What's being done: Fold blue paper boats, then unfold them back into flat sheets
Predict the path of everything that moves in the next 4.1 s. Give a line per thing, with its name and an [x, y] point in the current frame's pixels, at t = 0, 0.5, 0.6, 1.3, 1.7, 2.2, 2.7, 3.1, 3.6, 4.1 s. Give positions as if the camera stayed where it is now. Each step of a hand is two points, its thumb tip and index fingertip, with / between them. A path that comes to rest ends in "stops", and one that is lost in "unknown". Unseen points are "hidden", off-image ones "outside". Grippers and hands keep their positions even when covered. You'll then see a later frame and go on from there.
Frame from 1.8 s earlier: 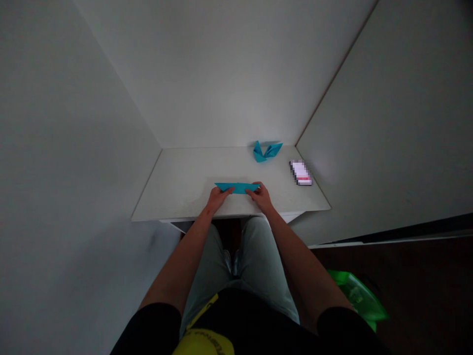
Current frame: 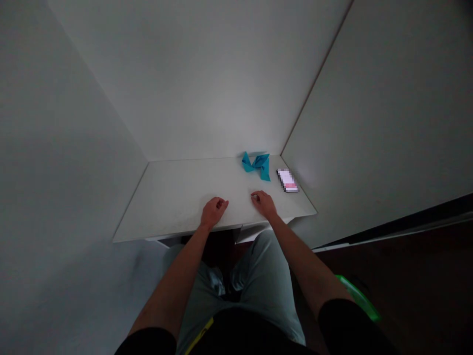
left hand: [227, 201]/[225, 205] [230, 203]/[226, 206] [230, 202]/[227, 206] [230, 203]/[227, 207] [228, 206]/[226, 203] [226, 205]/[224, 197] [228, 205]/[225, 195] stops
right hand: [253, 198]/[251, 196] [254, 198]/[254, 193] [254, 197]/[254, 193] [254, 197]/[255, 193] [253, 197]/[254, 193] [252, 197]/[254, 193] [252, 197]/[254, 192] [251, 197]/[251, 192] [247, 181]/[246, 170] [243, 182]/[240, 176]

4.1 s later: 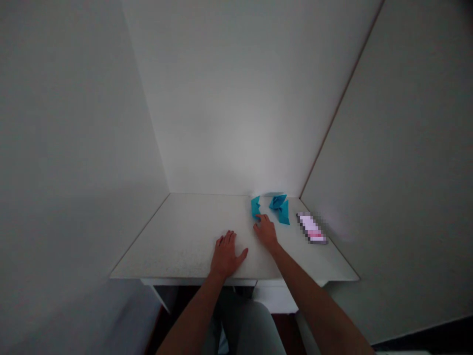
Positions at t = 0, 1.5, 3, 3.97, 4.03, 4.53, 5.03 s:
blue origami paper: [256, 208] [247, 258] [242, 243] [242, 245] [243, 246] [248, 248] [250, 250]
left hand: [245, 248]/[238, 234] [240, 244]/[241, 238] [231, 236]/[234, 236] [230, 235]/[232, 241] [231, 236]/[233, 241] [238, 242]/[239, 243] [234, 233]/[231, 241]
right hand: [258, 224]/[255, 217] [246, 238]/[247, 243] [241, 250]/[239, 240] [248, 242]/[244, 235] [247, 240]/[245, 235] [254, 233]/[255, 236] unknown

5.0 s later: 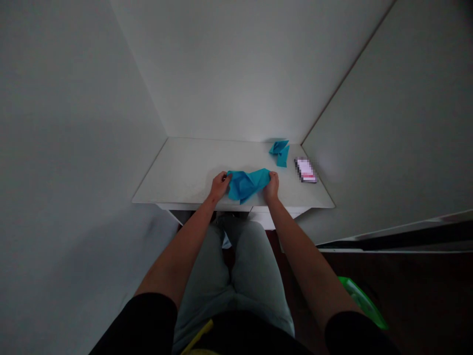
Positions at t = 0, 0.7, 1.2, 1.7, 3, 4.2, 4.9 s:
blue origami paper: [282, 159] [282, 159] [282, 159] [282, 159] [282, 159] [285, 159] [232, 175]
blue origami paper: [247, 184] [248, 186] [236, 181] [236, 180] [181, 172] [176, 169] [176, 169]
left hand: [233, 173]/[231, 180] [241, 179]/[238, 182] [218, 173]/[215, 177] [224, 176]/[221, 171] [206, 187]/[201, 178] [205, 185]/[194, 176] [222, 178]/[214, 171]

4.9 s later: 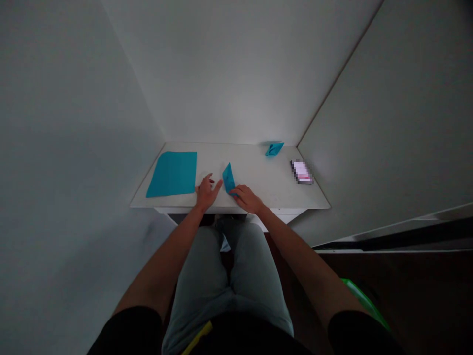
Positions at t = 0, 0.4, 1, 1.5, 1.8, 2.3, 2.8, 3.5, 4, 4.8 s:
blue origami paper: [228, 178] [228, 181] [233, 191] [230, 191] [230, 193] [229, 193] [233, 191] [230, 184] [229, 183] [242, 190]
left hand: [218, 182]/[211, 175] [223, 183]/[221, 177] [227, 183]/[229, 183] [224, 184]/[226, 182] [230, 186]/[229, 183] [224, 182]/[224, 182] [222, 178]/[221, 183] [223, 181]/[224, 183] [218, 177]/[219, 181] [236, 183]/[237, 185]
right hand: [233, 197]/[228, 195] [234, 195]/[230, 187] [237, 188]/[236, 181] [239, 191]/[230, 182] [238, 193]/[227, 183] [236, 193]/[234, 178] [241, 188]/[239, 181] [236, 188]/[235, 183] [236, 187]/[237, 183] [240, 175]/[241, 178]

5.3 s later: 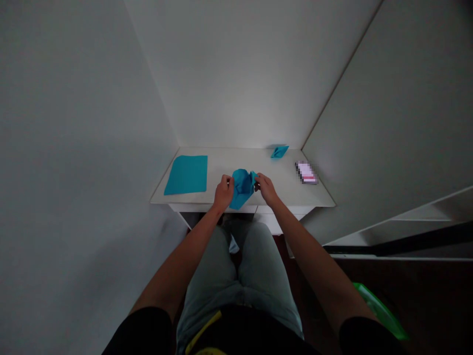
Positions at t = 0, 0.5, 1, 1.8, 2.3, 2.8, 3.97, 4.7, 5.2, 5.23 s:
blue origami paper: [242, 187] [248, 187] [247, 191] [252, 190] [251, 190] [247, 192] [204, 169] [192, 176] stops
left hand: [233, 178]/[233, 182] [223, 178]/[224, 181] [222, 176]/[220, 174] [245, 193]/[239, 184] [239, 184]/[234, 175] [231, 181]/[222, 175] [183, 177]/[180, 180] [173, 188]/[170, 189] [174, 190]/[168, 184] [177, 189]/[171, 183]
right hand: [254, 174]/[256, 182] [277, 172]/[278, 178] [276, 177]/[278, 181] [263, 191]/[263, 182] [266, 192]/[266, 182] stops

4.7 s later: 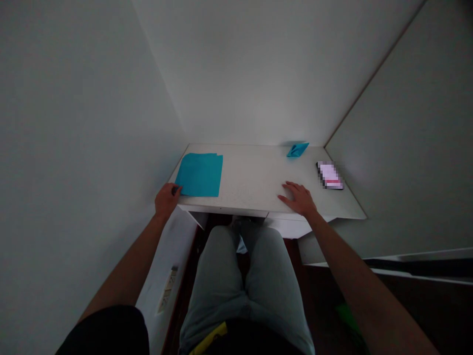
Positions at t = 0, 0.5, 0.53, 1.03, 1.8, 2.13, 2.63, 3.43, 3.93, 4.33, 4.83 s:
blue origami paper: [297, 150] [297, 150] [297, 150] [297, 150] [288, 157] [251, 183] [249, 190] [260, 189] stops
left hand: [180, 188]/[178, 188] [183, 189]/[177, 183] [185, 189]/[180, 182] [246, 195]/[241, 182] [247, 195]/[240, 182] [243, 187]/[236, 179] [244, 185]/[239, 179] [252, 189]/[252, 185] [257, 194]/[256, 189] stops
right hand: [280, 195]/[282, 185] [280, 195]/[282, 185] [280, 195]/[282, 185] [281, 192]/[282, 186] [275, 168]/[273, 167] [262, 188]/[259, 183] [261, 190]/[258, 190] [261, 188]/[265, 186] [264, 188]/[266, 185] [262, 190]/[264, 188] [265, 187]/[265, 188]

